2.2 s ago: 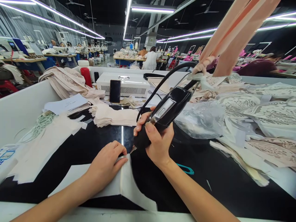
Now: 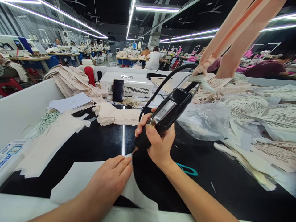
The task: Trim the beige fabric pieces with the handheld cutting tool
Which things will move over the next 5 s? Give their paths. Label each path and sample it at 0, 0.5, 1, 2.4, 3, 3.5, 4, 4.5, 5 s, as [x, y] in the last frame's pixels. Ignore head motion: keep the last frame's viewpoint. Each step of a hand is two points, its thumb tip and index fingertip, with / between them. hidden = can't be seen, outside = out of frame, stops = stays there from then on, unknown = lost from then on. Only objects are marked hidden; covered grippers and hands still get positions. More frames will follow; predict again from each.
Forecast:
black handheld cutting tool: [165, 115] [170, 114] [165, 115] [170, 116] [199, 133] [192, 133] [191, 133] [199, 135] [197, 136]
pale beige fabric piece: [110, 181] [110, 181] [110, 182] [105, 179] [93, 171] stops
left hand: [121, 170]/[132, 165] [122, 170]/[131, 165] [122, 169]/[132, 165] [122, 164]/[128, 162] [136, 185]/[140, 180] [137, 182]/[139, 172] [134, 178]/[136, 168] [132, 178]/[136, 167] [130, 178]/[136, 167]
right hand: [144, 123]/[152, 114] [147, 120]/[155, 112] [143, 122]/[152, 116] [141, 128]/[155, 114] [162, 143]/[172, 127] [152, 141]/[170, 131] [153, 140]/[170, 132] [166, 144]/[173, 127] [162, 147]/[172, 129]

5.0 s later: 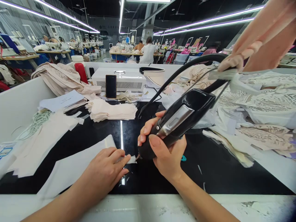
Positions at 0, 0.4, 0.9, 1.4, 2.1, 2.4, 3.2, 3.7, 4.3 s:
black handheld cutting tool: [178, 121] [179, 122] [179, 118] [171, 120] [176, 121] [178, 122] [178, 119] [169, 117] [171, 118]
left hand: [126, 168]/[131, 158] [125, 166]/[129, 157] [124, 166]/[129, 158] [127, 168]/[132, 159] [130, 172]/[134, 164] stops
right hand: [147, 134]/[158, 118] [149, 136]/[158, 119] [146, 126]/[161, 116] [140, 128]/[155, 119] [144, 132]/[159, 122] [146, 133]/[159, 122] [149, 128]/[159, 115] [140, 125]/[153, 120] [141, 126]/[155, 120]

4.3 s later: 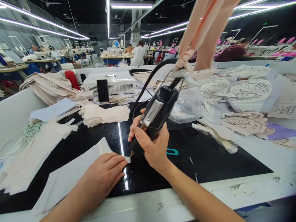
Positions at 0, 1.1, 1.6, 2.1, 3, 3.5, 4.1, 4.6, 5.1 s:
black handheld cutting tool: [155, 116] [160, 119] [163, 120] [161, 115] [149, 113] [154, 114] [148, 120] [157, 121] [159, 119]
left hand: [124, 172]/[129, 163] [120, 165]/[125, 163] [119, 161]/[123, 162] [119, 162]/[124, 163] [121, 162]/[124, 166] [120, 162]/[125, 165] [121, 163]/[126, 163] [120, 163]/[124, 166] [121, 162]/[124, 163]
right hand: [130, 126]/[142, 119] [133, 130]/[146, 121] [139, 133]/[147, 117] [136, 125]/[146, 112] [127, 122]/[137, 110] [132, 123]/[142, 112] [124, 131]/[135, 118] [134, 130]/[143, 117] [135, 128]/[145, 115]

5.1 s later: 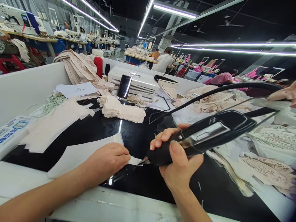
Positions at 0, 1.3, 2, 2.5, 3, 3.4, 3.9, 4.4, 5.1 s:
black handheld cutting tool: [202, 136] [197, 126] [178, 119] [171, 113] [168, 113] [165, 113] [166, 113] [165, 113] [167, 120]
pale beige fabric piece: [93, 154] [106, 160] [112, 164] [107, 164] [106, 165] [106, 165] [105, 165] [106, 165] [106, 168]
left hand: [129, 160]/[130, 162] [118, 152]/[121, 156] [125, 153]/[133, 145] [121, 156]/[127, 145] [120, 154]/[126, 144] [119, 155]/[126, 143] [119, 155]/[127, 145] [119, 155]/[127, 146] [121, 158]/[135, 143]
right hand: [169, 136]/[181, 127] [169, 123]/[180, 119] [157, 120]/[168, 119] [150, 117]/[160, 115] [148, 118]/[159, 118] [145, 118]/[158, 119] [146, 117]/[158, 116] [144, 117]/[156, 117] [147, 122]/[156, 119]

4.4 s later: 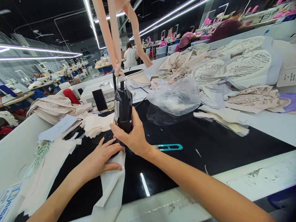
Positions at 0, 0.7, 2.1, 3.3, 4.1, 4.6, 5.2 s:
black handheld cutting tool: [123, 112] [127, 117] [131, 116] [125, 120] [132, 118] [137, 124] [128, 118]
pale beige fabric piece: [111, 185] [112, 188] [113, 190] [112, 194] [106, 189] [113, 192] [112, 190]
left hand: [121, 167]/[124, 154] [123, 169]/[129, 147] [119, 162]/[121, 156] [118, 169]/[122, 168] [104, 170]/[117, 172] [118, 162]/[122, 161] [118, 167]/[122, 162]
right hand: [108, 125]/[119, 118] [111, 128]/[119, 121] [113, 127]/[120, 117] [108, 132]/[116, 123] [114, 133]/[122, 119] [121, 140]/[126, 124] [114, 133]/[122, 117]

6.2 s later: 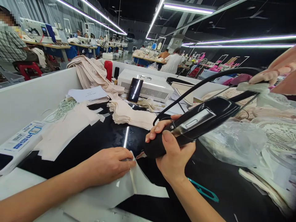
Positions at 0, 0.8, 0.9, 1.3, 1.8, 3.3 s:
black handheld cutting tool: [191, 125] [204, 134] [203, 134] [215, 137] [211, 141] [263, 177]
pale beige fabric piece: [117, 186] [116, 186] [116, 186] [114, 187] [114, 185] [111, 178]
left hand: [130, 167]/[136, 166] [129, 169]/[135, 168] [128, 169]/[134, 168] [130, 169]/[135, 167] [133, 176]/[136, 177] [136, 188]/[143, 188]
right hand: [160, 127]/[172, 118] [168, 132]/[179, 124] [167, 134]/[178, 124] [174, 135]/[187, 126] [169, 142]/[185, 131] [200, 169]/[217, 162]

